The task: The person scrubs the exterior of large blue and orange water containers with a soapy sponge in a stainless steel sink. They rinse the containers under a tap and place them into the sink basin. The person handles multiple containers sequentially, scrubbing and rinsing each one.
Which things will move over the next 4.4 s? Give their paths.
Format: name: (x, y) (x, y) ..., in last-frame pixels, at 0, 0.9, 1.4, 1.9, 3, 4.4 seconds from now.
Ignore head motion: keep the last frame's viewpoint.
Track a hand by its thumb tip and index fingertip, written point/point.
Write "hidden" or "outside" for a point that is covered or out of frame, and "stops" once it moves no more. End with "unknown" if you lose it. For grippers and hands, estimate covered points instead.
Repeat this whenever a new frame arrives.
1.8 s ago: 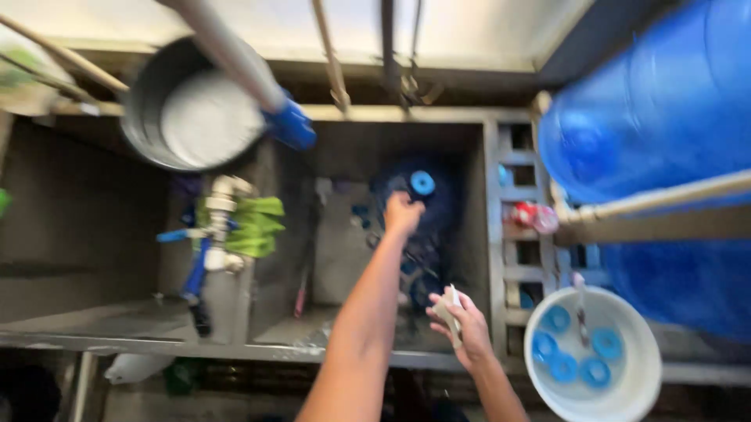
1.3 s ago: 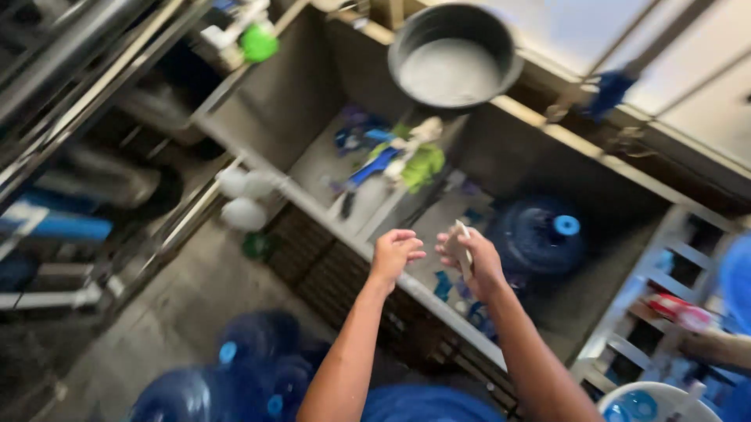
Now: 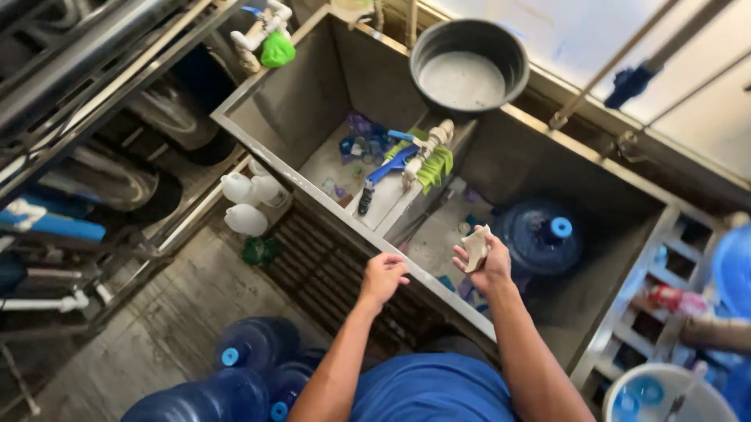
small pale sponge: (474, 247) (374, 254) (329, 260) (345, 266) (248, 332) (472, 52)
light blue water jug: hidden outside outside outside outside (425, 213)
left hand: (404, 265)/(404, 260) (325, 280)/(325, 274) (271, 287)/(270, 280) (274, 305)/(272, 299) outside (355, 220)/(328, 214)
right hand: (486, 235)/(474, 225) (377, 238)/(365, 236) (330, 240)/(319, 240) (340, 248)/(330, 251) (236, 322)/(227, 331) (464, 62)/(468, 51)

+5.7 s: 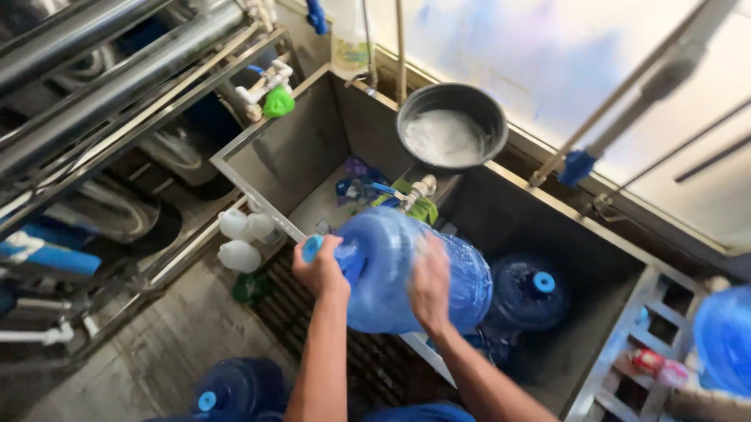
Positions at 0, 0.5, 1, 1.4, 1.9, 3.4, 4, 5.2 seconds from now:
small pale sponge: (422, 249) (482, 256) (407, 167) (470, 275) (407, 169) (391, 246) (455, 220) (402, 216)
light blue water jug: (405, 272) (397, 253) (407, 247) (387, 243) (386, 241) (380, 250) (387, 235) (400, 234)
left hand: (336, 237)/(319, 235) (332, 202)/(313, 191) (386, 207)/(382, 194) (316, 188)/(303, 170) (348, 208)/(343, 189) (303, 199)/(289, 192) (320, 209)/(313, 184) (350, 175)/(330, 172)
right hand: (420, 260)/(419, 241) (474, 255)/(478, 243) (407, 179)/(403, 167) (461, 270)/(470, 264) (405, 182)/(404, 165) (385, 252)/(402, 234) (450, 229)/(445, 215) (394, 235)/(402, 212)

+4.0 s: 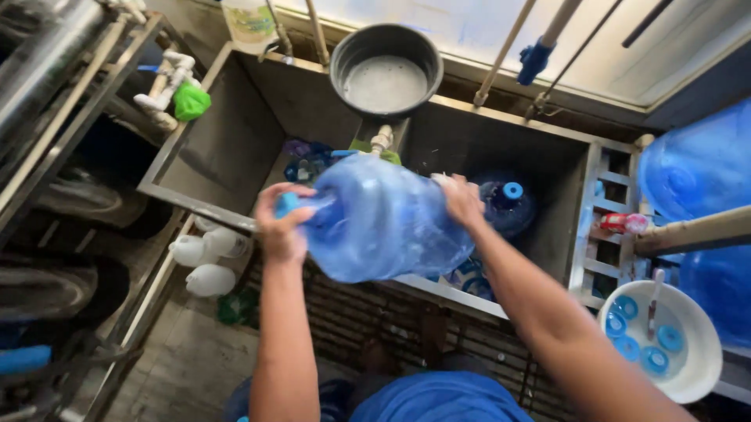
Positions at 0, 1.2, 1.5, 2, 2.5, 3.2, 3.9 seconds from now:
small pale sponge: (442, 181) (399, 196) (398, 145) (402, 214) (348, 157) (367, 164) (334, 201)
light blue water jug: (385, 219) (397, 213) (399, 219) (378, 223) (349, 234) (339, 231) (347, 231)
left hand: (313, 218)/(295, 193) (330, 171)/(308, 175) (369, 200)/(347, 187) (286, 196)/(272, 199) (322, 227)/(300, 204) (292, 241)/(277, 214) (257, 219)/(246, 206)
right hand: (441, 191)/(431, 179) (397, 218)/(397, 192) (404, 157)/(393, 149) (396, 226)/(409, 200) (338, 183)/(335, 171) (372, 178)/(366, 165) (331, 217)/(334, 193)

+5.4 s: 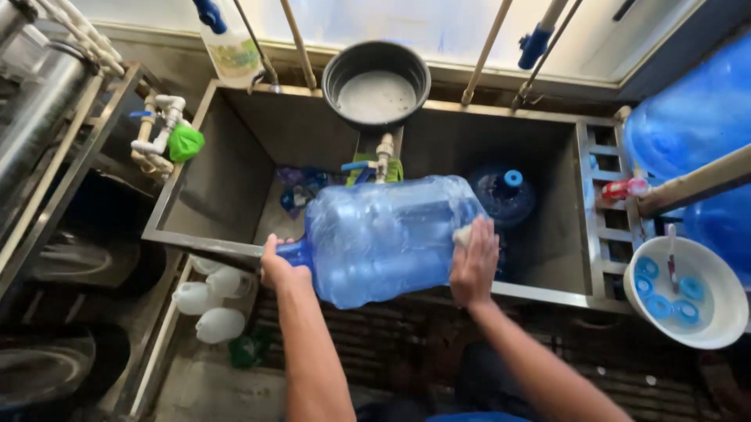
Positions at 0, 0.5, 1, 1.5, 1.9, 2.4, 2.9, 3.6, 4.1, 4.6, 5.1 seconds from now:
small pale sponge: (464, 236) (448, 176) (483, 252) (484, 216) (484, 192) (512, 261) (496, 268) (535, 276) (482, 252) (325, 371) outside
light blue water jug: (391, 240) (391, 238) (389, 254) (387, 258) (389, 255) (435, 228) (463, 230) (499, 256) (500, 272) stops
left hand: (272, 234)/(274, 239) (277, 246)/(268, 237) (263, 242)/(266, 248) (265, 250)/(266, 252) (266, 251)/(269, 253) (344, 221)/(333, 227) (477, 226)/(465, 216) (518, 264)/(488, 243) (467, 272)/(443, 253) outside outside
right hand: (461, 242)/(477, 218) (452, 178)/(446, 175) (480, 250)/(491, 228) (450, 200)/(439, 208) (491, 189)/(462, 203) (502, 240)/(491, 243) (493, 257)/(489, 266) (528, 275)/(530, 279) (474, 257)/(473, 250) (331, 394)/(319, 376) outside

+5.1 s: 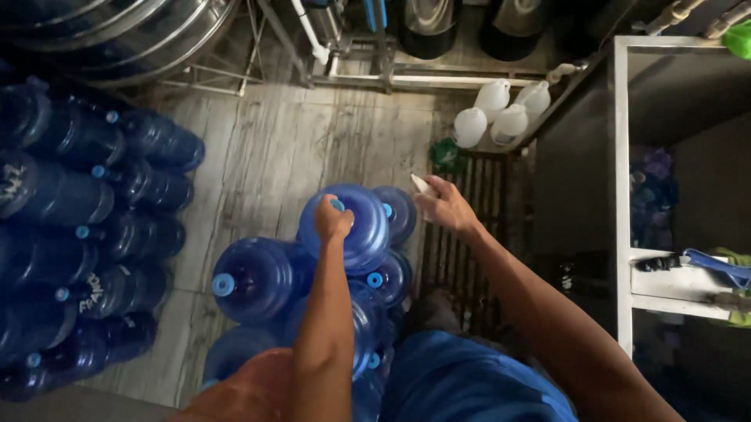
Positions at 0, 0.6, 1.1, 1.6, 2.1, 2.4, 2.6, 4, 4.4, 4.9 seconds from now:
small pale sponge: (421, 185) (622, 111) outside outside outside outside outside outside outside outside
deep blue water jug: (345, 227) (628, 76) outside outside outside outside outside outside outside outside
left hand: (352, 211)/(334, 197) (562, 22)/outside outside outside outside outside outside outside outside outside
right hand: (416, 198)/(415, 189) (612, 116)/(603, 113) outside outside outside outside outside outside outside outside

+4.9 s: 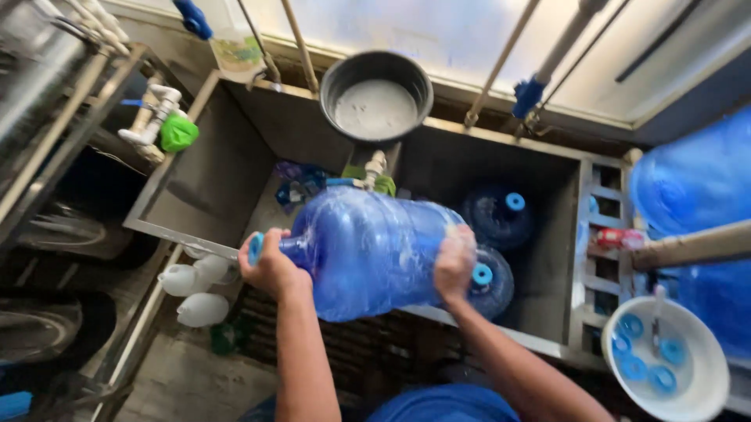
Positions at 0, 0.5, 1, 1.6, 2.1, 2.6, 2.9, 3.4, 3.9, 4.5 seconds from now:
small pale sponge: (455, 239) (389, 176) (395, 220) (464, 244) (373, 168) (423, 260) (369, 175) (452, 254) (412, 199) (341, 187)
left hand: (280, 232)/(260, 235) (343, 251)/(326, 232) (295, 226)/(273, 225) (288, 225)/(266, 225) (355, 236)/(331, 218) (290, 215)/(273, 221) (358, 222)/(336, 215) (260, 221)/(241, 221) (283, 241)/(262, 224) (304, 217)/(281, 206)
right hand: (449, 244)/(450, 229) (395, 198)/(379, 180) (393, 234)/(393, 210) (449, 253)/(459, 238) (397, 196)/(384, 191) (416, 254)/(426, 233) (372, 202)/(355, 196) (438, 257)/(446, 235) (415, 206)/(408, 196) (347, 197)/(330, 183)

